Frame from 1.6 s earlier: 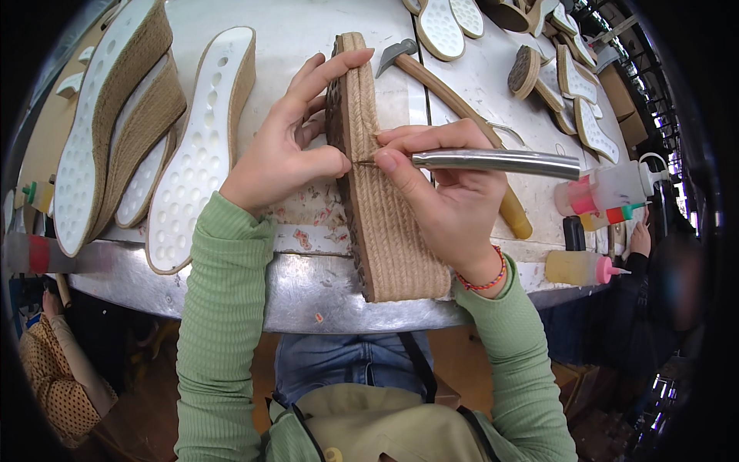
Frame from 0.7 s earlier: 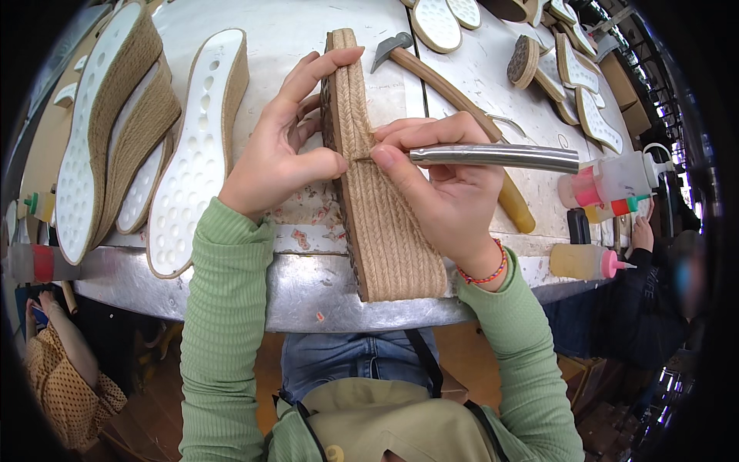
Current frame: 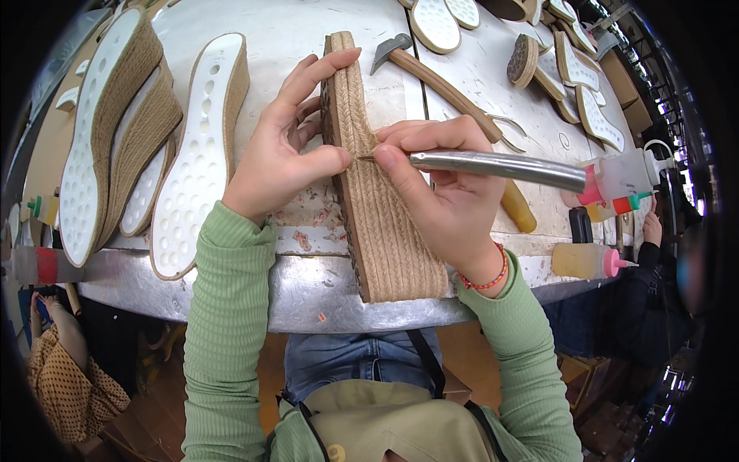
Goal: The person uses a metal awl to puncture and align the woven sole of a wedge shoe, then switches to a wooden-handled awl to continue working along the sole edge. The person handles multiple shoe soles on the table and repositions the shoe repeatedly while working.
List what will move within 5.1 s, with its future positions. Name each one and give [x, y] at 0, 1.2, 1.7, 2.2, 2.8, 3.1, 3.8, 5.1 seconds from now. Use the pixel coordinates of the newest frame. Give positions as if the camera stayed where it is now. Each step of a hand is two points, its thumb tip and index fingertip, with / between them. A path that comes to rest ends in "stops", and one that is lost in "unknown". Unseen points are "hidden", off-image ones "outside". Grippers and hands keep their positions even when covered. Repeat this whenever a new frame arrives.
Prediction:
metal-handled awl: [476, 164] [463, 134] [455, 132] [464, 135] [451, 135] [453, 136] [455, 139] [457, 132]
right hand: [381, 157]/[401, 140] [395, 139]/[410, 134] [387, 141]/[407, 127] [389, 144]/[412, 130] [386, 144]/[407, 129] stops

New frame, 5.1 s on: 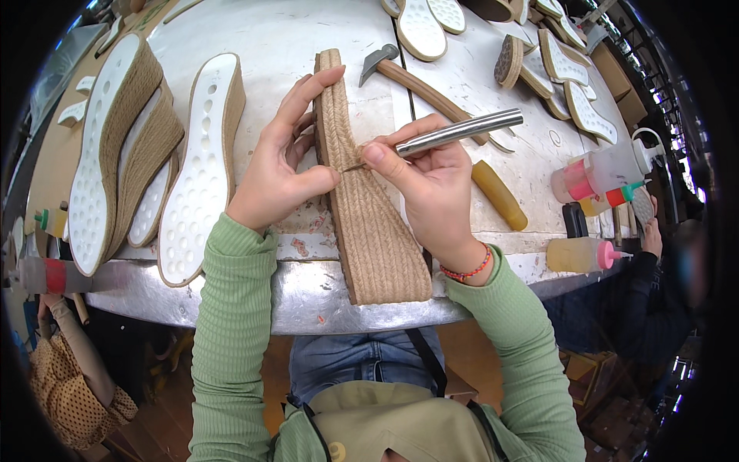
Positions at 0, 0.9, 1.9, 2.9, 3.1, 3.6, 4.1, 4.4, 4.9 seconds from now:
metal-handled awl: [438, 137] [449, 152] [449, 118] [430, 128] [431, 131] [441, 181] [438, 145] [436, 149] [442, 152]
right hand: [369, 150]/[384, 141] [371, 153]/[390, 146] [379, 127]/[398, 119] [364, 147]/[383, 136] [366, 147]/[385, 134] [350, 176]/[374, 169] [371, 155]/[391, 143] [367, 163]/[389, 151] [371, 153]/[391, 147]

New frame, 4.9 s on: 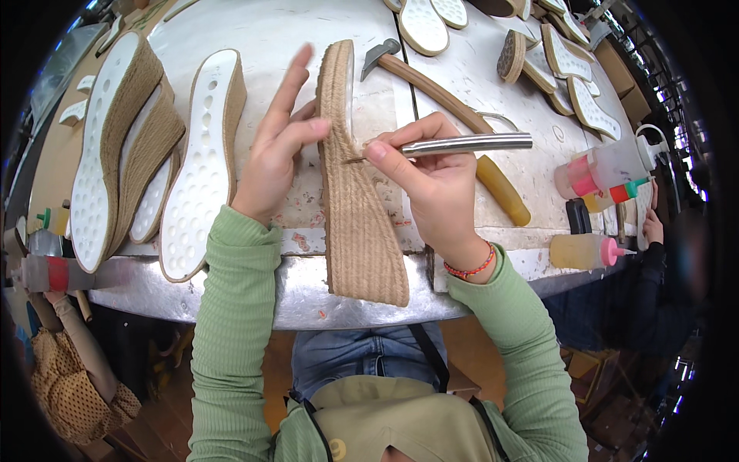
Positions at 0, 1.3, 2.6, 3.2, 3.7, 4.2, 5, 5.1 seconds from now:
metal-handled awl: [443, 146] [434, 172] [437, 149] [452, 152] [455, 129] [448, 130] [410, 143] [407, 138]
left hand: [318, 122]/[310, 57] [335, 105]/[319, 65] [337, 110]/[311, 71] [320, 131]/[283, 63] [341, 146]/[334, 81] [353, 174]/[332, 85] [349, 174]/[319, 86] [349, 175]/[318, 87]
right hand: [372, 146]/[392, 141] [359, 171]/[380, 161] [364, 158]/[388, 151] [382, 151]/[401, 143] [402, 132]/[417, 125] [397, 135]/[409, 127] [382, 140]/[377, 145] [378, 137]/[371, 145]

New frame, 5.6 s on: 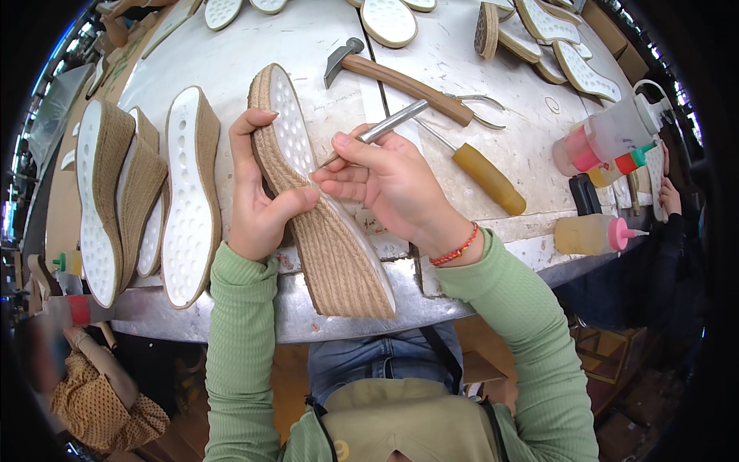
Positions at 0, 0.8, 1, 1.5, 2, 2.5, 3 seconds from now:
metal-handled awl: [373, 134] [380, 136] [379, 136] [373, 136] [393, 104] [399, 131] [420, 176]
left hand: [310, 194]/[271, 110] [295, 188]/[271, 110] [294, 189]/[270, 111] [296, 189]/[271, 110] [300, 181]/[280, 106] [298, 193]/[288, 104] [302, 190]/[290, 106]
right hand: [339, 136]/[337, 146] [341, 144]/[340, 151] [338, 143]/[337, 152] [335, 146]/[338, 147] [339, 118]/[354, 111] [349, 144]/[362, 138] [337, 180]/[351, 167]

